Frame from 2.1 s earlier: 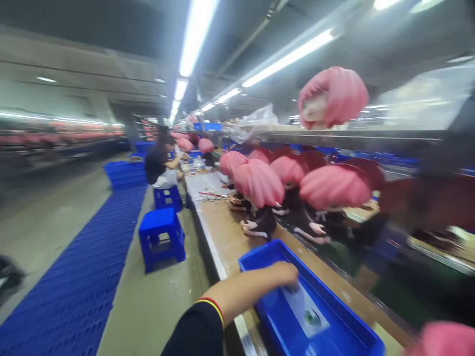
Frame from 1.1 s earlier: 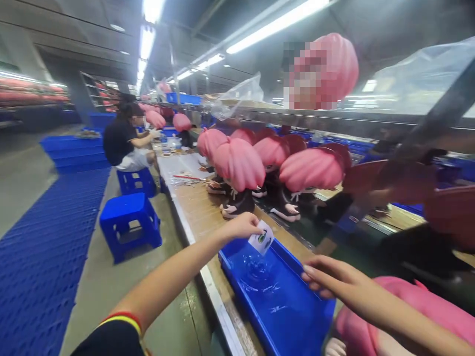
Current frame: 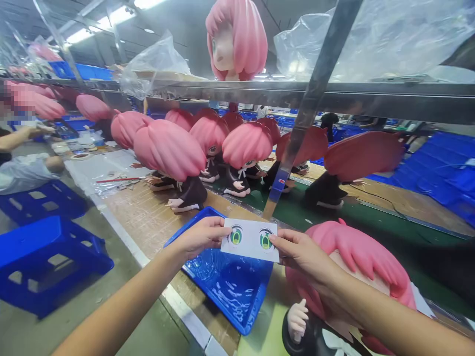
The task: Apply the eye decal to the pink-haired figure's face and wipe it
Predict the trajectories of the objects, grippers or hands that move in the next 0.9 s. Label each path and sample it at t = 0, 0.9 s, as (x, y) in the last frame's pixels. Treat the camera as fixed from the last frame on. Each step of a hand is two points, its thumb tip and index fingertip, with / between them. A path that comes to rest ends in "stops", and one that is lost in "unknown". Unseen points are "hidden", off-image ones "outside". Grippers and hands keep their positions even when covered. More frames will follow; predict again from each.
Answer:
white eye decal sheet: (250, 239) (364, 304)
left hand: (237, 230)/(231, 231) (344, 275)/(322, 276)
right hand: (266, 235)/(267, 242) (402, 306)/(394, 329)

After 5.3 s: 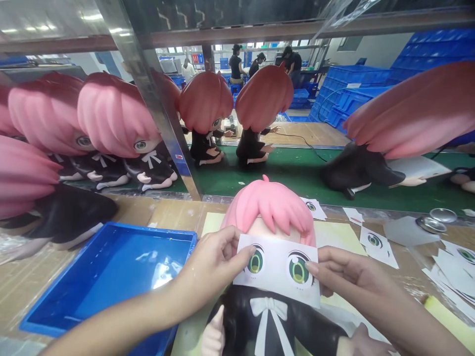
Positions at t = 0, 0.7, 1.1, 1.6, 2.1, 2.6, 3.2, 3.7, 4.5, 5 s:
white eye decal sheet: (277, 268) (280, 257) (282, 254) (282, 255) (282, 255) (281, 253) (281, 254) (284, 272) (347, 236) hidden
left hand: (255, 246)/(247, 253) (250, 237)/(243, 226) (251, 234)/(246, 226) (248, 233)/(249, 224) (251, 236)/(260, 223) (250, 234)/(260, 221) (251, 234)/(258, 222) (251, 233)/(258, 221) (226, 232)/(230, 220) (218, 236)/(224, 222)
right hand: (302, 260)/(311, 280) (307, 251)/(316, 273) unknown

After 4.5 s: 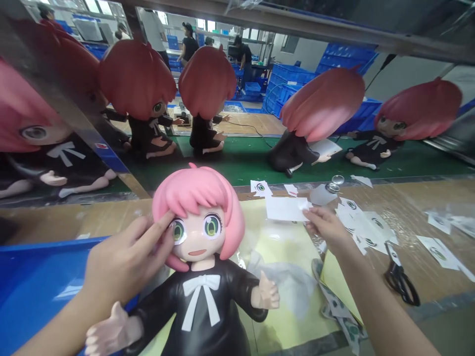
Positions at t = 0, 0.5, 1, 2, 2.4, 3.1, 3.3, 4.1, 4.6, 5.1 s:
pink-haired figure in black dress: (200, 269) (200, 269) (200, 269) (201, 351) (208, 312) (207, 317) (208, 314) (206, 316) (207, 315) (202, 318)
left hand: (172, 226)/(175, 213) (163, 233)/(171, 217) (159, 243)/(164, 232) (182, 246)/(173, 225) (185, 241)/(173, 223) (187, 245)/(173, 224) (188, 248)/(172, 224) (197, 257)/(173, 224) (206, 280)/(195, 244) (188, 293)/(187, 263)

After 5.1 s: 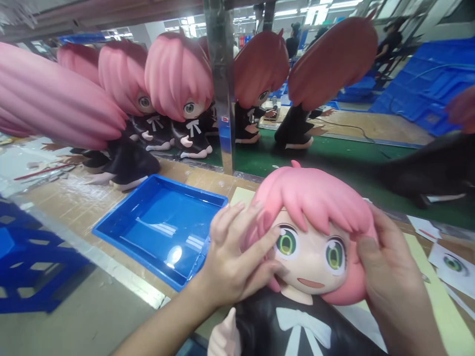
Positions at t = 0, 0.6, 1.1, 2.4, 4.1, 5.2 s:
pink-haired figure in black dress: (298, 295) (305, 294) (305, 292) (312, 305) (303, 300) (307, 300)
left hand: (274, 261)/(278, 232) (349, 285)/(340, 226) (343, 284)/(327, 220) (318, 279)/(350, 273) (284, 220)/(267, 190) (304, 264)/(269, 194)
right hand: (357, 228)/(361, 202) (360, 225)/(353, 197) (348, 222)/(346, 194) (358, 229)/(360, 200) (355, 232)/(357, 203) (364, 235)/(362, 206)

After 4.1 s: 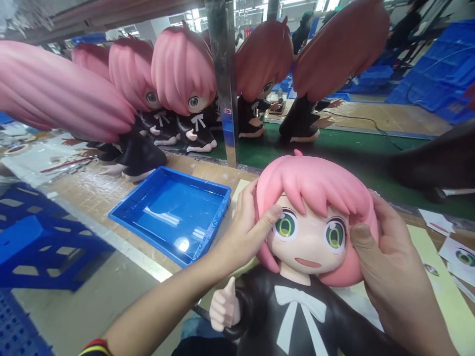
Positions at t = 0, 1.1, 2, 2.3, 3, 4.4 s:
pink-haired figure in black dress: (297, 277) (301, 278) (293, 277) (293, 278) (289, 283) (295, 289)
left hand: (281, 203)/(267, 177) (299, 244)/(269, 181) (290, 197)/(270, 175) (288, 198)/(274, 174) (225, 230)/(235, 243) (262, 230)/(254, 192)
right hand: (351, 214)/(358, 190) (360, 217)/(363, 193) (349, 213)/(356, 190) (349, 215)/(359, 190) (342, 218)/(354, 197) (379, 231)/(375, 209)

